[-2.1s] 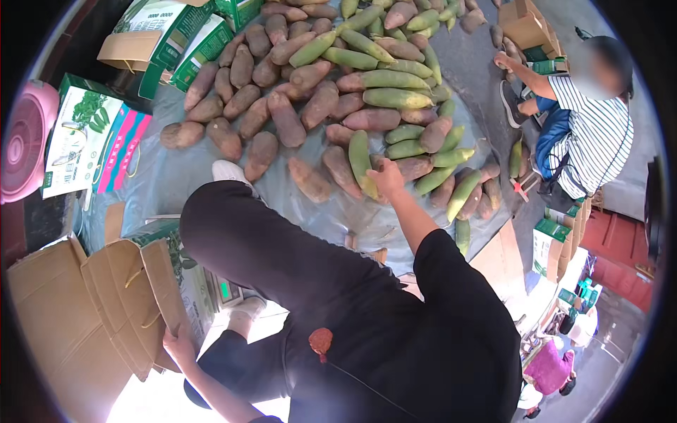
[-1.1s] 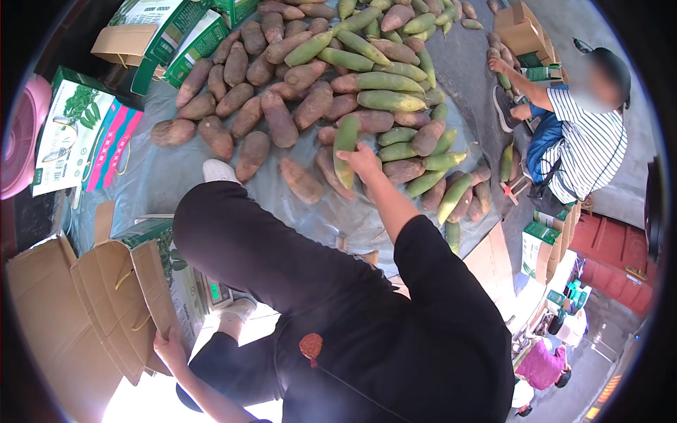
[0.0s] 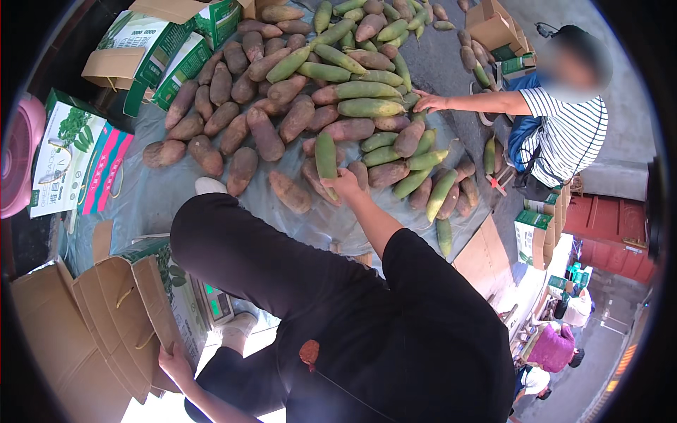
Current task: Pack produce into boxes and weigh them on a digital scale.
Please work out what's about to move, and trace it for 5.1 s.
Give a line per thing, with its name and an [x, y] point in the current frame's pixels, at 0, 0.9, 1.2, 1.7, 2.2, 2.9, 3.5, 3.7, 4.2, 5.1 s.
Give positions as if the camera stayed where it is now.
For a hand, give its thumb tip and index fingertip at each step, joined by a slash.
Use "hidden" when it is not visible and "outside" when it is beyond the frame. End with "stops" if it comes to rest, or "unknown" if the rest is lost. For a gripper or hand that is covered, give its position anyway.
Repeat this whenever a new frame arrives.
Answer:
green and white cardboard gift box: [154, 309] [149, 319] [149, 307] [154, 310] [152, 311] [148, 309] [147, 312] [145, 313] [145, 316] [128, 306]
long green radish: [326, 161] [101, 277] [147, 330] hidden hidden hidden hidden hidden hidden hidden
left hand: [175, 346]/[169, 338] [184, 345]/[179, 339] [185, 334]/[180, 332] [177, 347]/[172, 341] stops
right hand: [321, 182]/[330, 173] [139, 256]/[103, 245] [154, 320]/[148, 314] [229, 134]/[226, 120] [355, 191]/[359, 191] [362, 186]/[367, 183] [358, 180]/[363, 168] [366, 175]/[369, 168] [375, 165]/[373, 158] [384, 145]/[378, 137]

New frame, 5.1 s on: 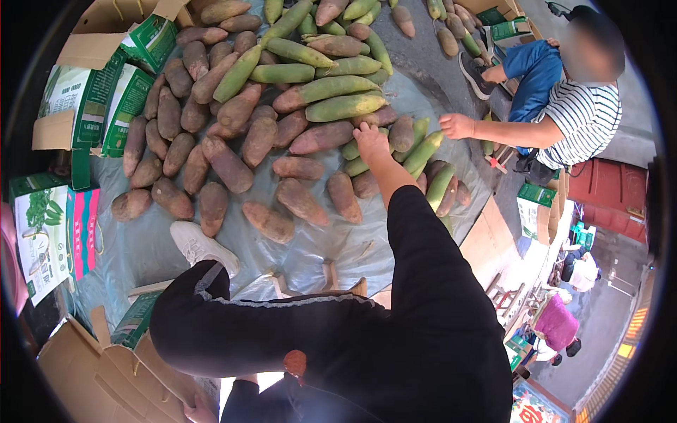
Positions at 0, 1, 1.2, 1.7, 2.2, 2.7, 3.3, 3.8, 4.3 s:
green and white cardboard gift box: [143, 365] [164, 370] [161, 378] [158, 380] [169, 389] [165, 382] [163, 367] [166, 374] [167, 368]
short green radish: [360, 146] [246, 196] [145, 250] outside hidden hidden hidden hidden hidden
left hand: [196, 393]/[181, 387] [200, 394]/[191, 388] [200, 394]/[189, 389] [204, 394]/[190, 389] [197, 392]/[184, 389] [194, 401]/[182, 402] [190, 387]/[181, 388] [194, 395]/[184, 397] [198, 396]/[191, 395]
right hand: [366, 145]/[359, 135] [278, 183]/[272, 156] [194, 201]/[166, 171] [171, 413]/[156, 420] outside/[143, 418] [328, 192]/[332, 188] [377, 210]/[378, 203] [393, 177]/[393, 184] [393, 172]/[394, 184]

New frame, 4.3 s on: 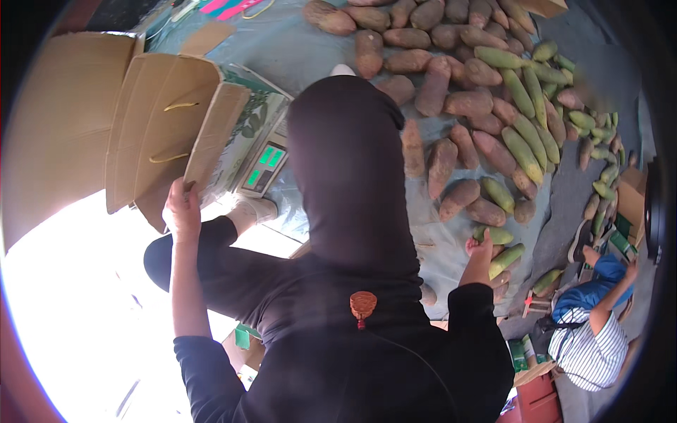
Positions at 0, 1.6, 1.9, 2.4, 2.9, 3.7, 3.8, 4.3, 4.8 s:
green and white cardboard gift box: [201, 137] [182, 136] [196, 131] [180, 129] [191, 121] [189, 135] [191, 141] [178, 132] [173, 146]
short green radish: [497, 195] [497, 195] [497, 195] [497, 195] [507, 202] [500, 199] [495, 196] [501, 143] outside
left hand: [193, 187]/[187, 180] [196, 180]/[189, 170] [196, 177]/[187, 169] [186, 180]/[177, 170] [185, 184]/[177, 176] [190, 186]/[184, 178] [193, 184]/[187, 178] [179, 202]/[173, 190] [164, 205]/[160, 196]
right hand: [487, 227]/[478, 234] [314, 62]/[320, 39] [420, 176]/[423, 171] [462, 162]/[467, 152] [484, 193]/[486, 183] [481, 194]/[485, 184] [478, 194]/[485, 181] [502, 149]/[519, 134] unknown

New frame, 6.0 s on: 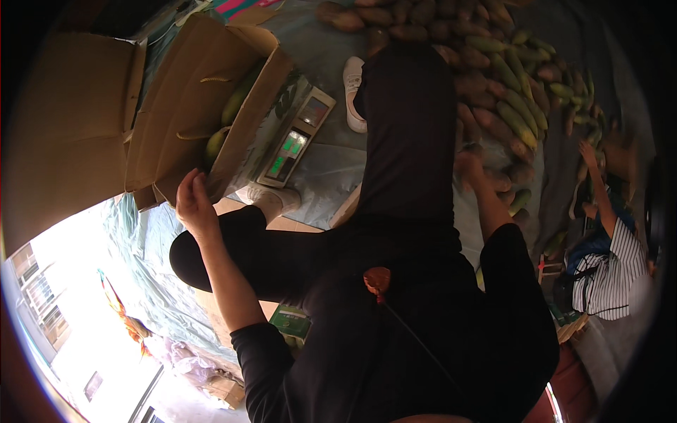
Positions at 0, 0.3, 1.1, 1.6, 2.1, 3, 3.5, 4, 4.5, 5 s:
green and white cardboard gift box: [227, 114] [213, 124] [212, 126] [208, 130] [217, 129] [185, 172] [206, 294] [234, 319] hidden hidden
left hand: [190, 186]/[189, 178] [187, 187]/[186, 178] [222, 167]/[210, 148] [217, 153]/[210, 146] [210, 155]/[202, 149] [175, 205]/[170, 201] [227, 329]/[224, 331] [234, 334]/[239, 331] [224, 237]/[218, 225] [236, 228]/[234, 217]
right hand: [452, 150]/[447, 148] [426, 191]/[426, 190] [416, 182]/[421, 188] [422, 185]/[421, 190] [415, 183]/[413, 181] [430, 163]/[427, 167] [442, 155]/[440, 152] [421, 170]/[420, 171] [440, 162]/[440, 160] [428, 151]/[429, 151]

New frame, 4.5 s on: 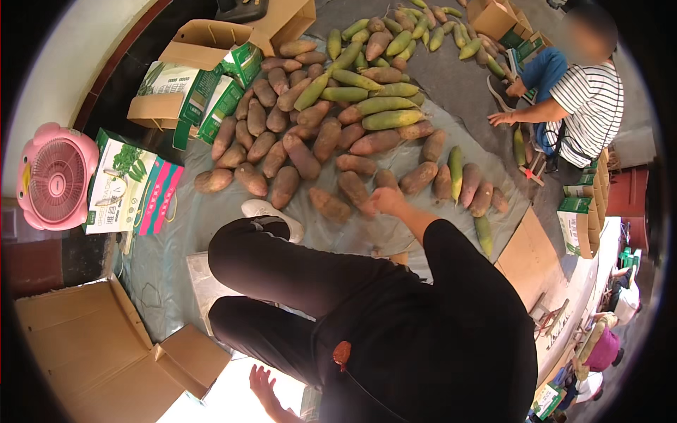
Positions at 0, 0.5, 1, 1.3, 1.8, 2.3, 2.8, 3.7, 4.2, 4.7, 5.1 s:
green and white cardboard gift box: [220, 51] [220, 51] [220, 51] [220, 51] [220, 51] [220, 51] [220, 51] [202, 46] [200, 50] [209, 42] [249, 52]
left hand: [264, 373]/[256, 367] [269, 362]/[263, 355] [269, 360]/[266, 355] [264, 354]/[260, 348] [259, 350]/[259, 344] [258, 353]/[260, 344] [258, 352]/[261, 344] [227, 310]/[229, 305] [222, 308]/[223, 304] [219, 309]/[220, 305] [221, 329]/[221, 325]
right hand: [374, 201]/[373, 199] [357, 203]/[359, 202] [351, 207]/[352, 207] [367, 215]/[370, 219] [363, 221]/[364, 222] [361, 224]/[362, 225] [321, 197]/[321, 196] [237, 59]/[237, 44] [228, 61]/[227, 61] [230, 24]/[230, 24] [314, 54]/[309, 50]

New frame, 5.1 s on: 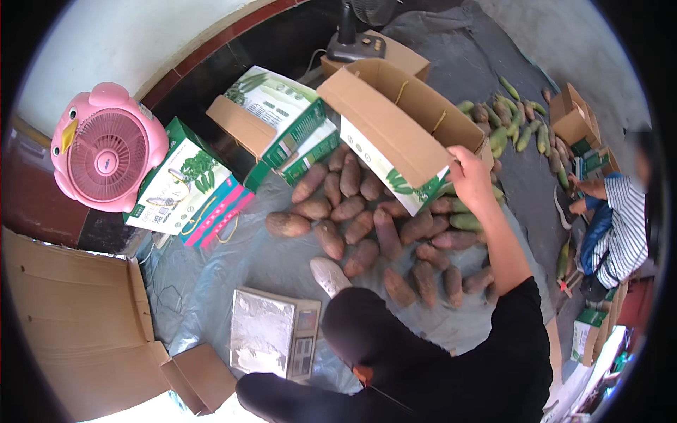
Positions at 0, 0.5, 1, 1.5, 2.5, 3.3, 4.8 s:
green and white cardboard gift box: [400, 132] [399, 205] [286, 268] [234, 357] [248, 344] [249, 346] [254, 358]
small purple-brown radish: [432, 256] [432, 256] [432, 256] [432, 256] [432, 256] [431, 251] [254, 353]
left hand: [246, 364]/[246, 360] [226, 405]/[223, 401] [250, 391]/[231, 382] [252, 392]/[246, 384] [251, 383]/[246, 377] [258, 385]/[251, 379] [277, 386]/[276, 375]
right hand: [455, 160]/[450, 151] [457, 225]/[463, 219] [384, 257]/[390, 253] [289, 345]/[283, 344] [440, 310]/[440, 306] [441, 259]/[445, 241] [258, 342]/[252, 336]

